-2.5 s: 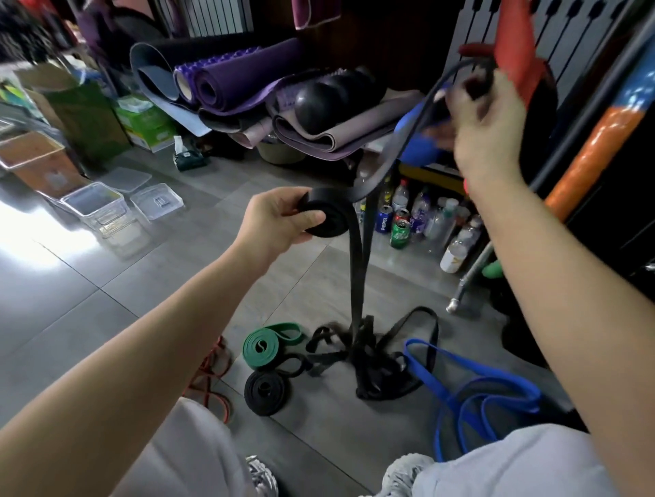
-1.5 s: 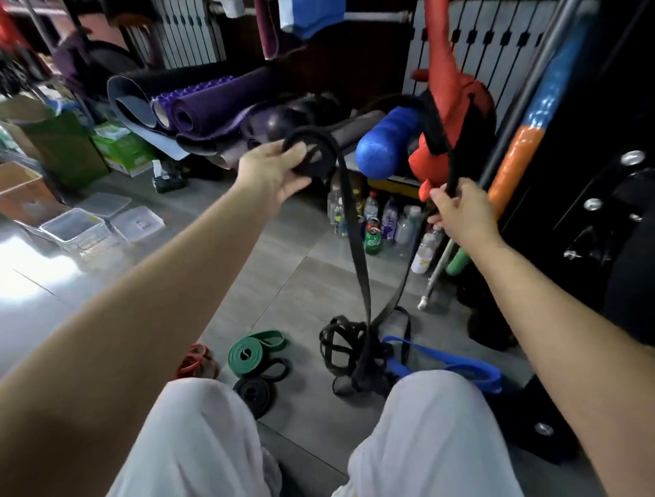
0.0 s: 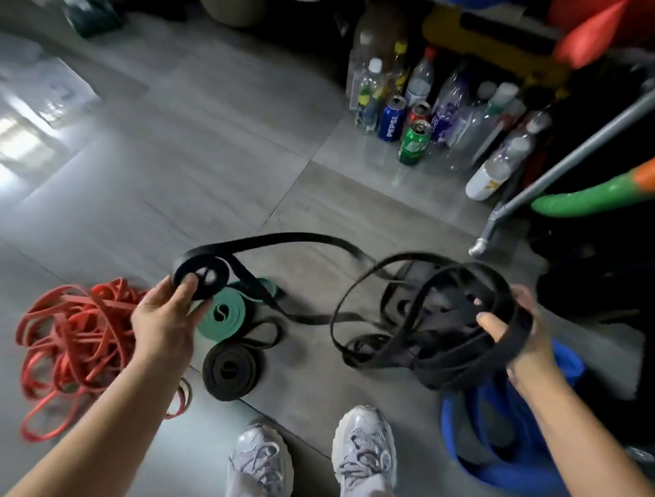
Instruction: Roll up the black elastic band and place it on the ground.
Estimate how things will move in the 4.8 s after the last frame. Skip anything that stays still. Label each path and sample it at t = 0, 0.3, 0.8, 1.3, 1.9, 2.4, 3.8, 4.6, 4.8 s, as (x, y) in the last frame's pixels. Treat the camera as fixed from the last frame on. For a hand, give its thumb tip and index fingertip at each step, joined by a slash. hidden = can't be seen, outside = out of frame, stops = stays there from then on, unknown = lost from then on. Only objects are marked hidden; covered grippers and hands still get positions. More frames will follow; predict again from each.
black elastic band: (203, 273) (14, 166) hidden hidden hidden hidden hidden hidden hidden
left hand: (194, 276)/(194, 269) outside unknown
right hand: (473, 318)/(494, 296) (484, 325)/(507, 289) (426, 375)/(484, 231) (557, 258)/(530, 223) (651, 145)/(651, 124) unknown

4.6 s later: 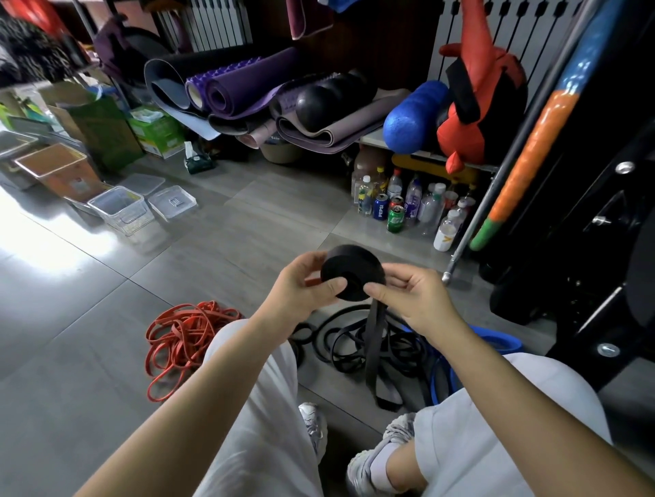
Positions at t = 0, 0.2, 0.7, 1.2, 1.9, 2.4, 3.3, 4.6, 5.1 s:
black elastic band: (352, 272) (356, 290) (353, 260) (360, 276) (361, 250) (359, 281) (359, 282) (331, 235) (291, 230)
left hand: (348, 281)/(340, 256) (351, 296)/(359, 270) (341, 267)/(339, 246) (357, 271)/(366, 233) (346, 255)/(348, 241) (350, 276)/(361, 257) (352, 272)/(360, 247) (320, 238)/(318, 206) (283, 231)/(277, 203)
right hand: (366, 292)/(364, 270) (360, 304)/(352, 282) (368, 290)/(370, 265) (363, 290)/(362, 270) (376, 275)/(379, 251) (358, 290)/(356, 275) (355, 285)/(353, 266) (393, 301)/(397, 296) (421, 304)/(423, 298)

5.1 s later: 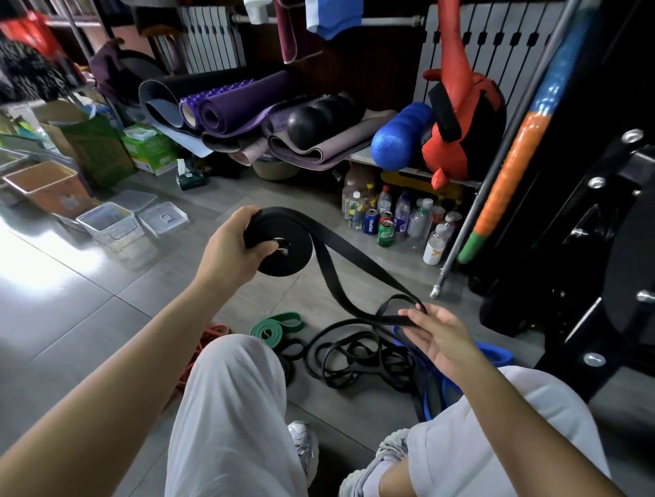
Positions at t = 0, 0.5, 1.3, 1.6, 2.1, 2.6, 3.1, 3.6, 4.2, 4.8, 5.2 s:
black elastic band: (279, 242) (281, 255) (341, 301) (340, 302) (342, 295) (348, 312) (351, 289) (360, 301) (354, 293) (333, 247) (306, 278)
left hand: (272, 242)/(266, 216) (272, 255)/(271, 228) (328, 296)/(343, 265) (329, 301)/(338, 270) (334, 298)/(326, 273) (340, 302)/(344, 287) (332, 289)/(335, 270) (349, 303)/(352, 249) (338, 287)/(338, 275) (319, 247)/(319, 236) (289, 274)/(285, 269)
right hand: (409, 315)/(411, 308) (449, 299)/(438, 317) (349, 309)/(348, 285) (349, 304)/(350, 288) (362, 306)/(361, 285) (350, 315)/(346, 294) (380, 302)/(377, 275) (367, 304)/(365, 283) (380, 290)/(396, 276) (340, 255)/(357, 225) (309, 283)/(328, 270)

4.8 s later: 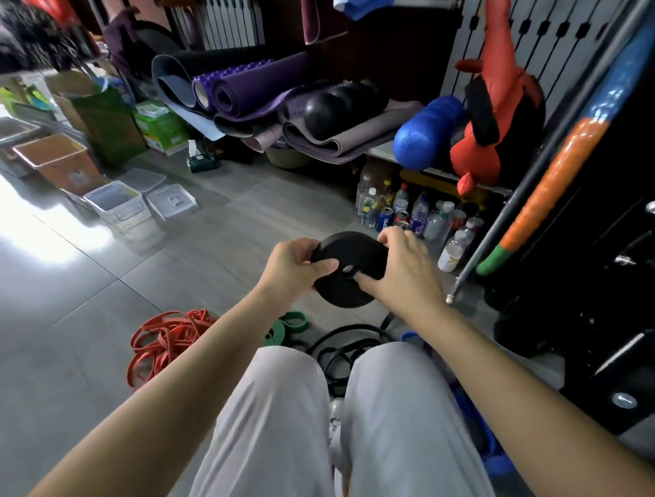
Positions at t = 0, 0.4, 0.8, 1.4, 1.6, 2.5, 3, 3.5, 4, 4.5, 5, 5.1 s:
black elastic band: (349, 268) (316, 289) (294, 383) (322, 373) (313, 385) stops
black elastic band: (343, 354) (343, 354) (343, 354) (343, 354) (343, 354) (352, 337) (358, 342) (392, 339) (402, 273) (455, 229) stops
left hand: (333, 264)/(334, 252) (296, 281)/(293, 274) (276, 372)/(280, 375) (285, 375)/(286, 376) (283, 376)/(285, 377) (288, 403)/(291, 380) (301, 381)/(303, 359) (299, 358)/(299, 340) (358, 282)/(360, 256) (466, 191)/(468, 180) (437, 150)/(434, 144) (430, 165)/(423, 158)
right hand: (356, 273)/(378, 240) (317, 291)/(339, 278) (297, 384)/(314, 372) (324, 373)/(331, 356) (316, 385)/(322, 366) (341, 379)/(338, 366) (363, 379)/(360, 371) (433, 329)/(427, 325) (403, 259)/(398, 260) (423, 265)/(431, 249) (430, 298)/(448, 298) (443, 291)/(451, 288)

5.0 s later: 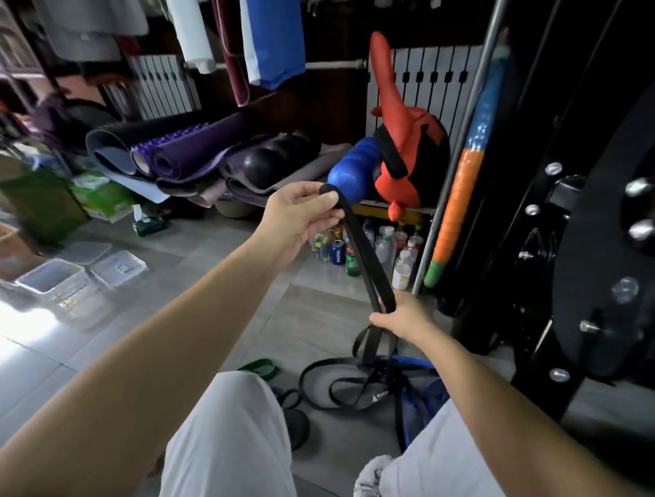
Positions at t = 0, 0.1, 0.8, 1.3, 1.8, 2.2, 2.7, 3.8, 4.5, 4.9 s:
black elastic band: (363, 256) (366, 258) (366, 227) (333, 310) (362, 259) (344, 250) (328, 253) (336, 326) (328, 334) (335, 341)
left hand: (334, 197)/(331, 192) (331, 208)/(325, 204) (305, 232)/(301, 230) (284, 239)/(285, 239) (297, 264)/(296, 271) (355, 276)/(341, 250) (314, 272)/(289, 262) (337, 335)/(341, 324) (316, 343)/(318, 315) (325, 354)/(328, 343)
right hand: (369, 317)/(383, 314) (380, 309)/(385, 304) (395, 237)/(392, 234) (360, 423)/(364, 419) (373, 218)/(371, 224) (326, 204)/(332, 209) (315, 265)/(312, 262) (334, 356)/(331, 335) (334, 354)/(338, 355) (328, 361)/(331, 341)

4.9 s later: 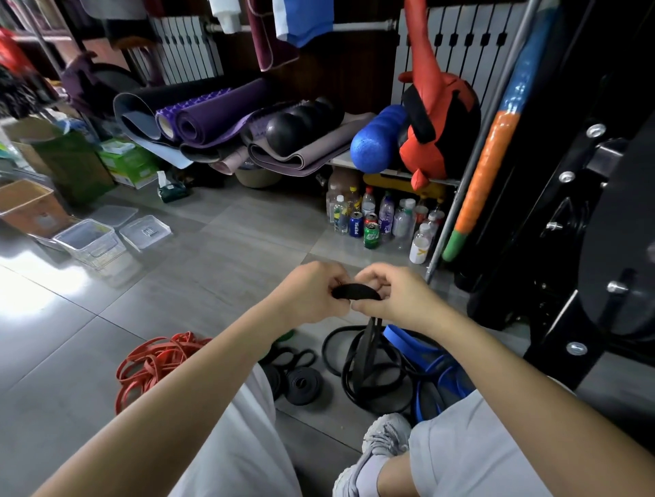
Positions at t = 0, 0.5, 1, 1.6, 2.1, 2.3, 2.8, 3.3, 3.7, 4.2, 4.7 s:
black elastic band: (355, 292) (345, 282) (356, 306) (354, 278) (355, 295) (356, 290) (355, 291) (348, 282) (358, 282) (352, 285) (352, 264)
left hand: (346, 302)/(349, 292) (336, 281)/(344, 272) (345, 305)/(342, 296) (351, 286)/(357, 274) (341, 294)/(347, 281) (341, 288)/(347, 278) (338, 295)/(343, 280) (343, 292)/(346, 272) (357, 294)/(352, 271) (343, 285)/(353, 271) (342, 271)/(347, 256)
right hand: (349, 307)/(352, 289) (347, 309)/(341, 287) (347, 316)/(346, 307) (352, 304)/(354, 280) (352, 310)/(348, 289) (356, 303)/(355, 288) (359, 309)/(357, 289) (358, 312)/(360, 294) (361, 301)/(359, 283) (358, 309)/(359, 284) (362, 283)/(364, 259)

